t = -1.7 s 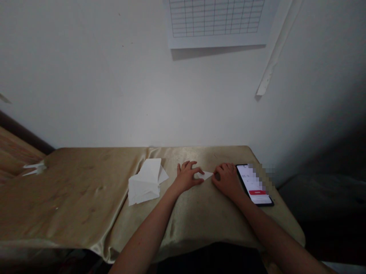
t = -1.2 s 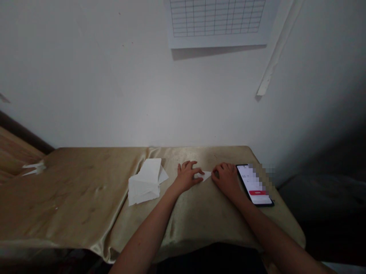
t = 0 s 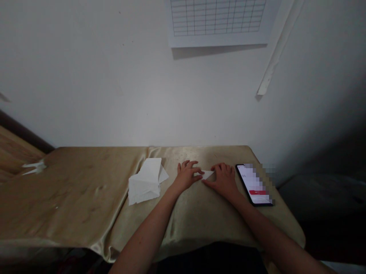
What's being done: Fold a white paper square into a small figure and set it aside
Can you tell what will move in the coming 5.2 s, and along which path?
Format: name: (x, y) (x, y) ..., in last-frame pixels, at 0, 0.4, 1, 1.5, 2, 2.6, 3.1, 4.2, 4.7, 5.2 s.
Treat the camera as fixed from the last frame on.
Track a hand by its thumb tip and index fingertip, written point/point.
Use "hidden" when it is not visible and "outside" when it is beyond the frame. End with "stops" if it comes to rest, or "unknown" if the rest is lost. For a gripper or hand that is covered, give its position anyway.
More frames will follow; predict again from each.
right hand: (204, 180)/(212, 171) (210, 175)/(213, 170) (213, 171)/(213, 170) (216, 169)/(214, 169) (213, 172)/(213, 169) (206, 179)/(209, 170) (208, 175)/(209, 171) (210, 177)/(205, 173) (209, 178)/(205, 177) (208, 176)/(205, 177)

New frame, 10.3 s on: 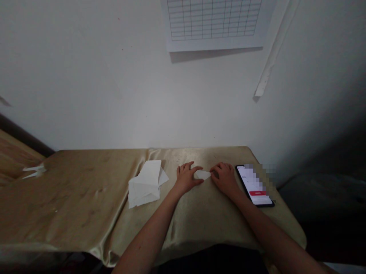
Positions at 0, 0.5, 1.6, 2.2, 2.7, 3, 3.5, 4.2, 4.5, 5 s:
right hand: (213, 173)/(211, 172) (210, 174)/(208, 172) (209, 173)/(209, 173) (210, 172)/(207, 170) (209, 173)/(208, 171) (209, 173)/(208, 170) (211, 172)/(209, 167) (212, 173)/(208, 165) (213, 174)/(207, 170) (213, 175)/(208, 171)

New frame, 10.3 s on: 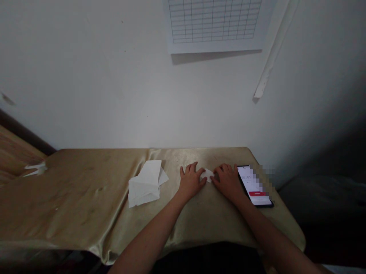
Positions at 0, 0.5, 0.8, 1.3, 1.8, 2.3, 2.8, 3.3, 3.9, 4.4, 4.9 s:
left hand: (205, 179)/(205, 171) (205, 179)/(206, 169) (205, 179)/(205, 170) (205, 180)/(202, 177) (204, 181)/(201, 179) (202, 176)/(206, 169) (203, 176)/(205, 170) (203, 179)/(201, 178) (204, 181)/(203, 173) stops
right hand: (213, 176)/(215, 173) (212, 176)/(208, 169) (211, 176)/(209, 170) (212, 176)/(215, 176) (212, 176)/(216, 176) (210, 176)/(208, 170) (210, 176)/(210, 172) (210, 176)/(215, 177) (213, 174)/(214, 174) stops

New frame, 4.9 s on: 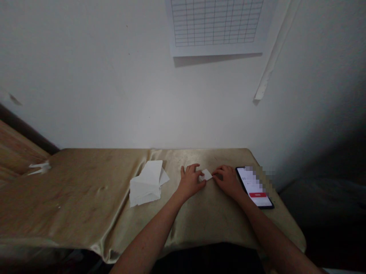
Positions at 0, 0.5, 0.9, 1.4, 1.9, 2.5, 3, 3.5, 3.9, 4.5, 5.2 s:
left hand: (204, 182)/(203, 177) (204, 181)/(204, 177) (206, 181)/(204, 177) (207, 180)/(204, 176) (207, 180)/(204, 176) (207, 180)/(203, 176) (208, 179)/(203, 176) stops

